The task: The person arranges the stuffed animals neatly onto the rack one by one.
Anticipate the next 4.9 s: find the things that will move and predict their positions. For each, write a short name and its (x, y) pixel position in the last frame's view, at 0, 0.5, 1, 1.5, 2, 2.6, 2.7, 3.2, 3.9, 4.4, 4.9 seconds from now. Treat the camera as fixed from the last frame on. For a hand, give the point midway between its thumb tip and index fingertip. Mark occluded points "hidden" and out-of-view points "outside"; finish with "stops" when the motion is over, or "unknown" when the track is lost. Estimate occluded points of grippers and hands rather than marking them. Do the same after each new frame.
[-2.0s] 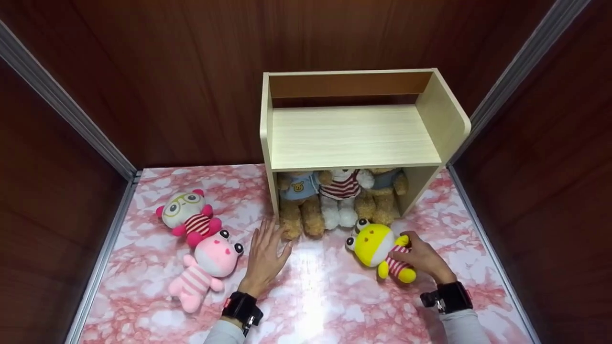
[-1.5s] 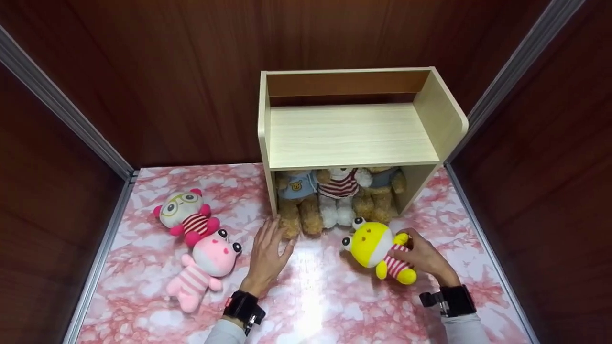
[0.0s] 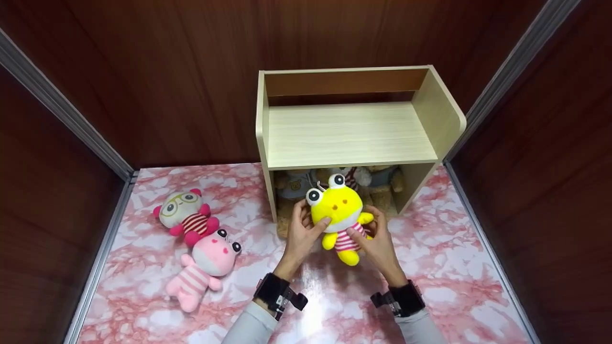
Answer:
yellow frog plush toy: (341, 220) (342, 220) (350, 214) (397, 156) (412, 116) (411, 96) stops
left hand: (325, 205) (328, 203) (332, 200) (305, 207) (285, 214) (279, 221) (278, 224) (275, 227) (270, 235) (268, 237) (262, 232)
right hand: (362, 216) (356, 219) (365, 213) (411, 158) (424, 124) (424, 104) (425, 103) (424, 98) (430, 96) (435, 112) (439, 140)

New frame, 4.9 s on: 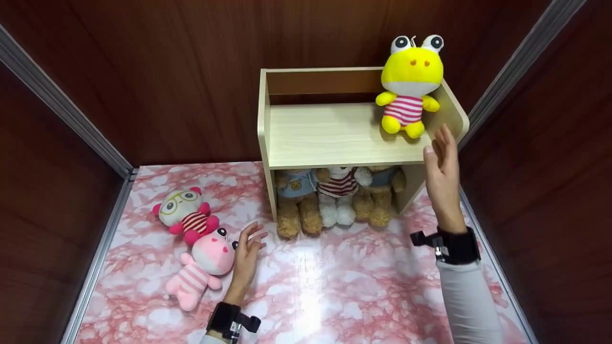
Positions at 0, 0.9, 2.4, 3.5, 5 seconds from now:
pink frog plush toy: (204, 268) (204, 268) (221, 252) (281, 227) (319, 216)
left hand: (263, 227) (226, 226) (225, 224) (271, 211) (309, 209)
right hand: (440, 132) (450, 168) (439, 179) (384, 202) (334, 220)

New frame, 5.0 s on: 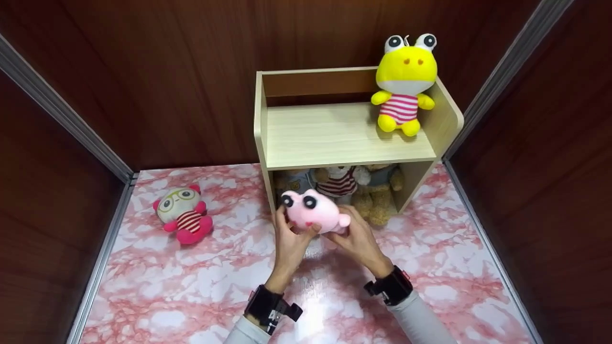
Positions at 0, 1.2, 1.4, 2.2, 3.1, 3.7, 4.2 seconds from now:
pink frog plush toy: (318, 215) (358, 178) (359, 165) (358, 111) (351, 95) (348, 92) (346, 92)
left hand: (308, 208) (280, 213) (277, 213) (274, 216) (269, 217) stops
right hand: (333, 219) (366, 179) (367, 167) (366, 119) (360, 104) (358, 99) (362, 103)

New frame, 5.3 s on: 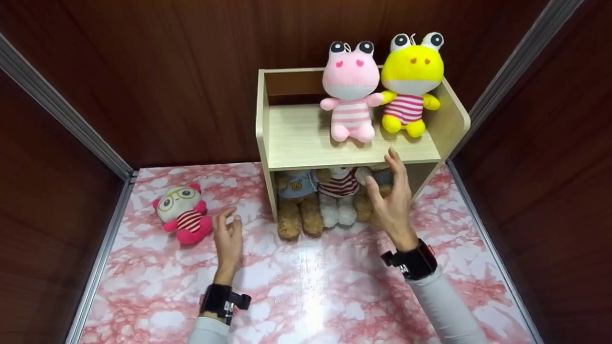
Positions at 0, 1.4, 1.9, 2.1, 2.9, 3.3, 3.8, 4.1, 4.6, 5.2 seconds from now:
panda plush toy with yellow glasses: (184, 213) (184, 213) (181, 215) (180, 213) (185, 185) (204, 182) (248, 183) (274, 185) (298, 186) (306, 183)
left hand: (242, 211) (184, 221) (194, 227) (196, 227) (204, 203) (224, 199) (260, 201) (280, 202) (298, 202) (302, 199)
right hand: (383, 165) (394, 194) (395, 195) (395, 196) (392, 194) (388, 194) (367, 192) (346, 193) (323, 196) (323, 192)

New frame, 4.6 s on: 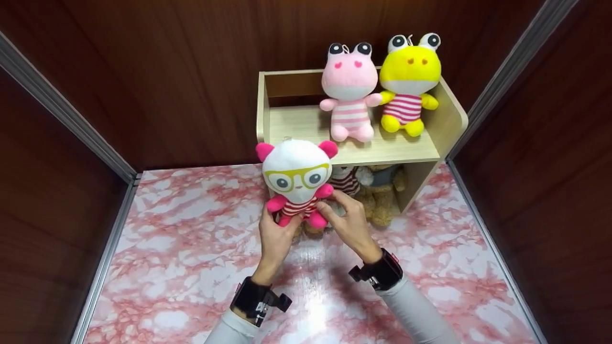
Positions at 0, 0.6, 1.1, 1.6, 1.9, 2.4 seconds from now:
panda plush toy with yellow glasses: (298, 185) (306, 182) (317, 134) (305, 96) (298, 92) (295, 99)
left hand: (299, 202) (303, 198) (291, 211) (286, 219) stops
right hand: (323, 196) (324, 191) (334, 152) (324, 119) (317, 112) (313, 112)

